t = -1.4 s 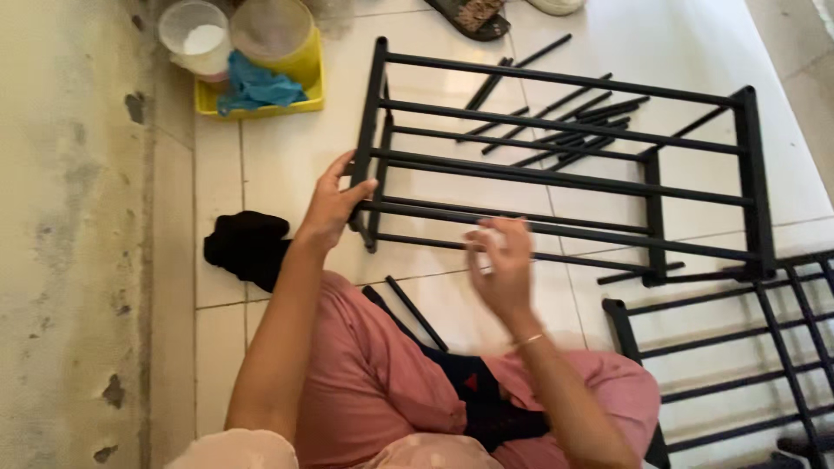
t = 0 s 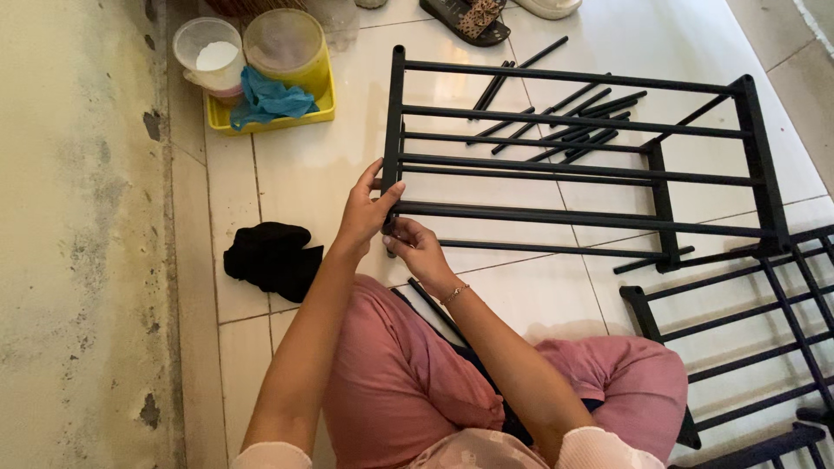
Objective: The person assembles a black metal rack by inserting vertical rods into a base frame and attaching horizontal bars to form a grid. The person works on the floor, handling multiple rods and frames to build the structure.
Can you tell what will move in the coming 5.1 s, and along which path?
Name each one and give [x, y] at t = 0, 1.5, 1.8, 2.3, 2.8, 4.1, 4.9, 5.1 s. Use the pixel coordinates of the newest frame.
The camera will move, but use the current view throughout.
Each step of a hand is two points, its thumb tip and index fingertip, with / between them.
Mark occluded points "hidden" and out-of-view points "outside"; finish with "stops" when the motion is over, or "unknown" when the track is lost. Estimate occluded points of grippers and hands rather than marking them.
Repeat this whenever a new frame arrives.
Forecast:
black two-tier metal rack: [573, 173] [563, 168] [566, 170] [568, 171] [570, 168] [549, 165] [542, 176] [573, 176]
left hand: [401, 185]/[384, 161] [371, 213]/[380, 214] [372, 214]/[381, 213] [374, 214]/[382, 213] [375, 217]/[382, 215] [363, 218]/[365, 215] [693, 265]/[735, 240] [732, 247]/[772, 237]
right hand: [387, 239]/[384, 224] [382, 227]/[378, 219] [385, 229]/[382, 223] [388, 230]/[386, 222] [400, 228]/[391, 219] [425, 261]/[427, 246] [716, 260]/[710, 247] [709, 258]/[704, 242]

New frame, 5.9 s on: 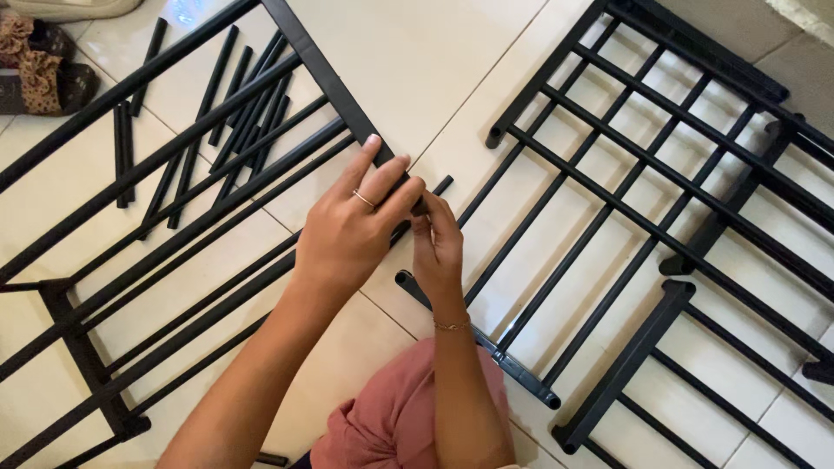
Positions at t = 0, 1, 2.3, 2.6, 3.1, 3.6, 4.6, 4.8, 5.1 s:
black two-tier metal rack: [169, 261] [163, 260] [158, 251] [156, 251] [107, 293] outside [71, 308] [76, 302] [80, 300]
left hand: [400, 206]/[417, 180] [398, 203]/[418, 177] [396, 195]/[411, 169] [396, 197]/[411, 169] [391, 234]/[406, 200] [235, 319]/[245, 282] [207, 89]/[204, 87] [205, 90]/[198, 92] [205, 85]/[200, 85]
right hand: [416, 210]/[415, 187] [415, 207]/[413, 187] [413, 208]/[412, 182] [416, 217]/[425, 176] [404, 225]/[415, 211] [327, 310]/[320, 293] [227, 120]/[211, 103] [231, 118]/[218, 93] [229, 116]/[215, 100]

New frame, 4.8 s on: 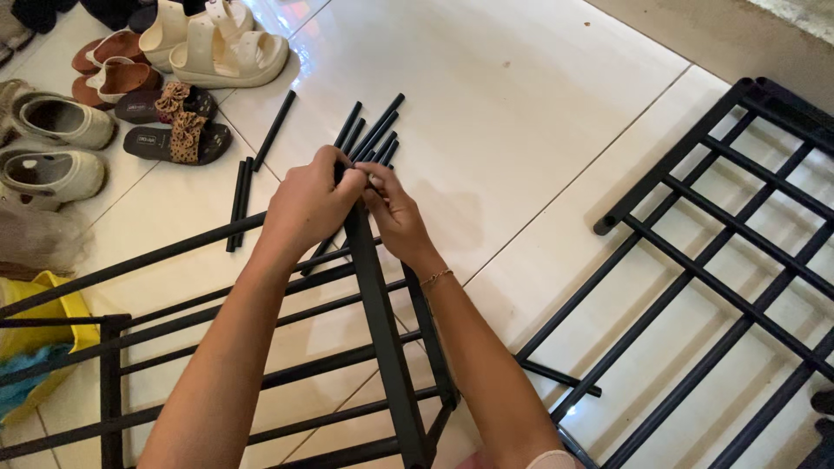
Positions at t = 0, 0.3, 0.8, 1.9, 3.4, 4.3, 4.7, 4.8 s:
black two-tier metal rack: [222, 358] [225, 357] [227, 358] [233, 350] [194, 387] [174, 399] [80, 416] [116, 379]
left hand: [354, 171]/[344, 171] [356, 168]/[347, 164] [354, 161]/[361, 165] [368, 157]/[348, 173] outside outside [36, 343]/[31, 324] [36, 330]/[33, 310]
right hand: [365, 191]/[357, 169] [364, 190]/[355, 176] [365, 195]/[367, 162] [371, 189]/[367, 169] [324, 236]/[321, 195] [151, 383]/[144, 350] outside outside

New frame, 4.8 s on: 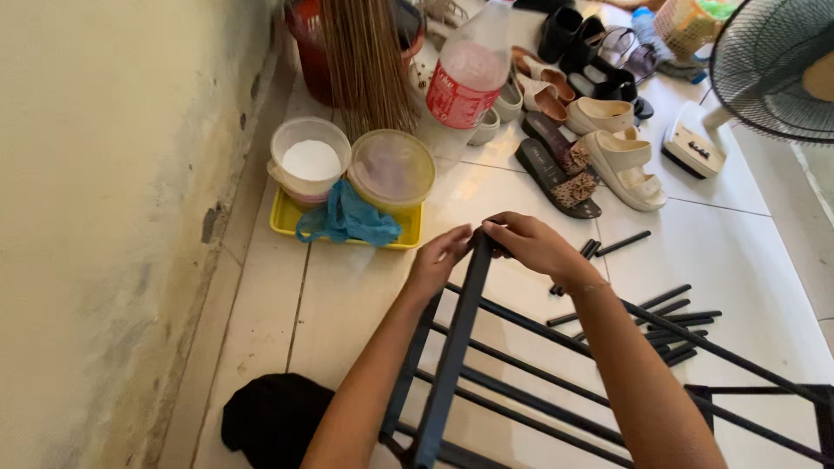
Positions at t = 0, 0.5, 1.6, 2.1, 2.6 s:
black two-tier metal rack: [619, 397] [578, 355] [581, 380] [587, 394] [600, 415]
right hand: [489, 225]/[486, 228] [484, 219]/[478, 224] [477, 226]/[469, 233] [477, 230]/[471, 237] [476, 240]/[470, 237]

